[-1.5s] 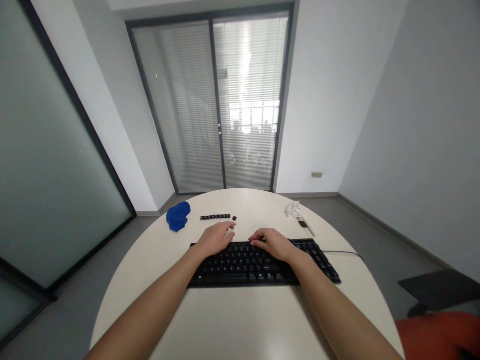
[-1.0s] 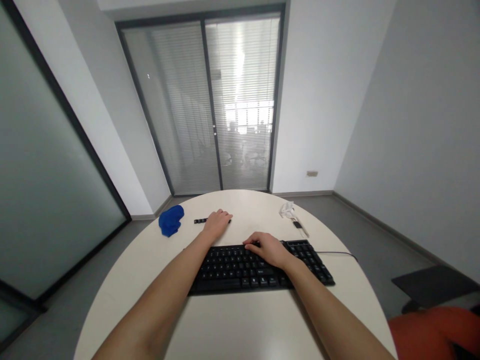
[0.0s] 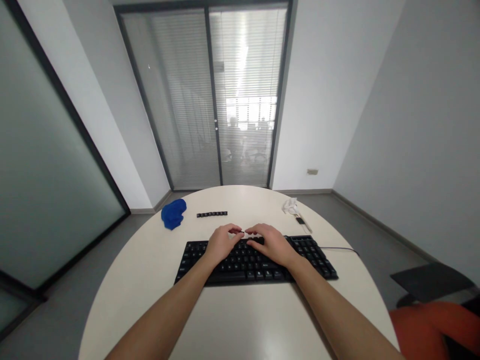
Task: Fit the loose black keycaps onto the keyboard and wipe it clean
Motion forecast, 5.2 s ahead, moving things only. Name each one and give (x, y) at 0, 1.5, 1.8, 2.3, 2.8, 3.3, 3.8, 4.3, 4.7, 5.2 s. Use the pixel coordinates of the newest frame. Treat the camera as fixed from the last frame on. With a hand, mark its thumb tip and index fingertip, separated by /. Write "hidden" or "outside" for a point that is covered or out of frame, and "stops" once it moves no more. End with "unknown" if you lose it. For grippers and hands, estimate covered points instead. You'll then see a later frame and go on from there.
black keycap: (226, 213) (226, 213) (226, 213) (226, 213) (226, 213) (226, 213) (234, 220) (236, 237) stops
left hand: (242, 233)/(242, 231) (242, 240)/(244, 240) (242, 242)/(243, 240) (242, 239)/(242, 241) (238, 236)/(240, 239) (224, 214)/(227, 210) (232, 222)/(235, 220) (236, 238)/(238, 235) (236, 237)/(239, 236) (236, 240)/(238, 239)
right hand: (248, 242)/(245, 234) (249, 240)/(241, 238) (251, 240)/(241, 239) (253, 246)/(244, 246) (254, 245)/(243, 244) (254, 244)/(245, 242) stops

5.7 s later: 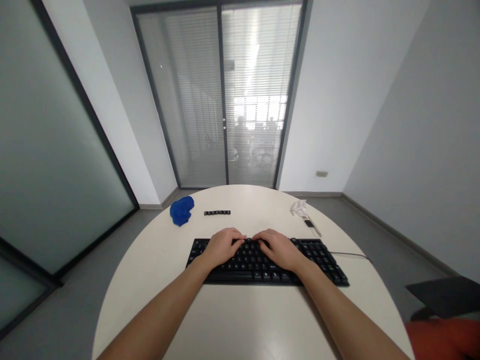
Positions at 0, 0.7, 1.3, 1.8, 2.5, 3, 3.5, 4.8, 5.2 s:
black keycap: (229, 212) (229, 212) (229, 212) (234, 217) (237, 237) stops
left hand: (244, 239)/(248, 241) (243, 242)/(248, 240) (228, 215)/(230, 212) (234, 219)/(236, 219) (238, 236)/(240, 235) (238, 238)/(241, 237) (238, 238)/(241, 237) (240, 238)/(239, 242) (240, 243)/(240, 248)

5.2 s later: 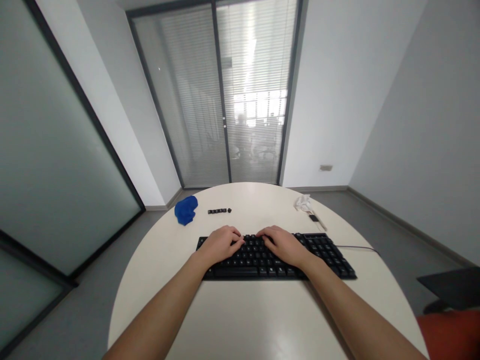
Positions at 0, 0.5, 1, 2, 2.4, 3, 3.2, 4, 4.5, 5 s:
black keyboard: (269, 257) (269, 257) (269, 257) (269, 257) (269, 257) (269, 257) (269, 257) (269, 257) (269, 258) (279, 262)
black keycap: (229, 210) (229, 210) (229, 210) (234, 234) (236, 236) (238, 236) (238, 236) hidden hidden hidden
left hand: (244, 240)/(244, 246) (235, 226)/(236, 226) (228, 213)/(232, 209) (234, 235)/(235, 233) (237, 238)/(237, 239) (237, 238)/(242, 236) (235, 236)/(240, 235) (231, 242)/(240, 237) (233, 249)/(240, 239) (241, 245)/(244, 239)
right hand: (264, 239)/(256, 237) (264, 238)/(256, 238) (264, 238)/(256, 238) (263, 237)/(256, 234) (263, 237)/(256, 234) (263, 237)/(256, 233) (263, 238)/(256, 234) (238, 265)/(237, 236) (236, 283)/(237, 239) (248, 291)/(245, 240)

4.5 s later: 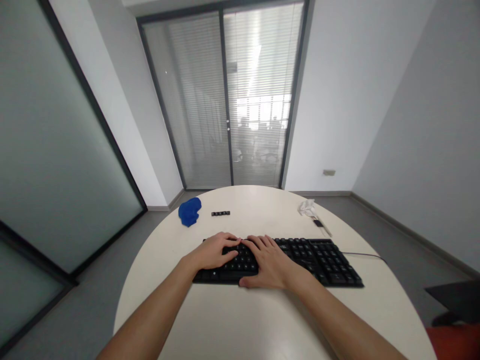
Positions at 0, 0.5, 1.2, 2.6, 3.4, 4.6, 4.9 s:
black keyboard: (274, 262) (284, 267) (295, 271) (292, 264) stops
black keycap: (228, 213) (228, 213) (228, 213) (247, 227) (246, 233) stops
left hand: (238, 252)/(245, 242) (245, 248)/(249, 242) (232, 247)/(233, 245) (233, 259)/(233, 232) (237, 255)/(238, 234) stops
right hand: (241, 286)/(241, 241) (253, 295)/(250, 243) (240, 232)/(241, 219) (247, 227)/(248, 229) (247, 235)/(247, 235) stops

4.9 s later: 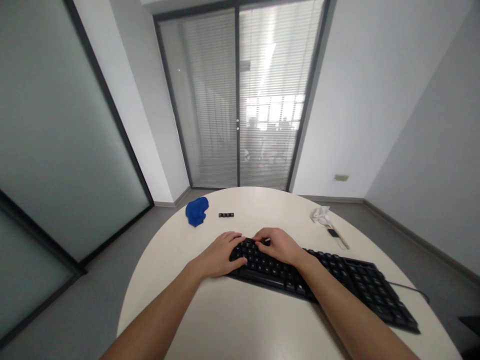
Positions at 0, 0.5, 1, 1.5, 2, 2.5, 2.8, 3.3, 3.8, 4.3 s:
black keycap: (232, 215) (232, 215) (232, 215) (232, 215) (233, 214) (249, 234) (249, 236) stops
left hand: (246, 261)/(247, 239) (245, 261)/(247, 238) (245, 259)/(248, 238) (228, 218)/(232, 212) (234, 217)/(238, 215) (247, 235)/(252, 232) (247, 238)/(252, 235) (248, 238)/(253, 235) (246, 236)/(251, 233) (247, 237)/(253, 237)
right hand: (258, 243)/(253, 242) (258, 246)/(251, 245) (261, 252)/(253, 243) stops

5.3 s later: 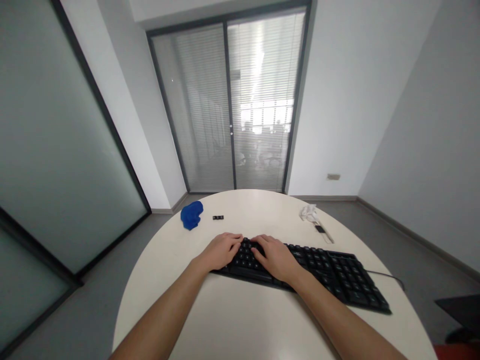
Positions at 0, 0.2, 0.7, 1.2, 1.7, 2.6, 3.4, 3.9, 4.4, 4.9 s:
black keycap: (222, 217) (222, 217) (222, 217) (228, 220) (232, 235) (237, 237) (234, 236) (235, 238) hidden hidden
left hand: (241, 243)/(248, 239) (240, 240)/(245, 238) (221, 220)/(225, 214) (228, 222)/(231, 221) (231, 235)/(234, 234) (235, 240)/(240, 242) (232, 236)/(235, 232) (236, 244)/(237, 241) (240, 244)/(236, 245) (217, 220)/(220, 213)

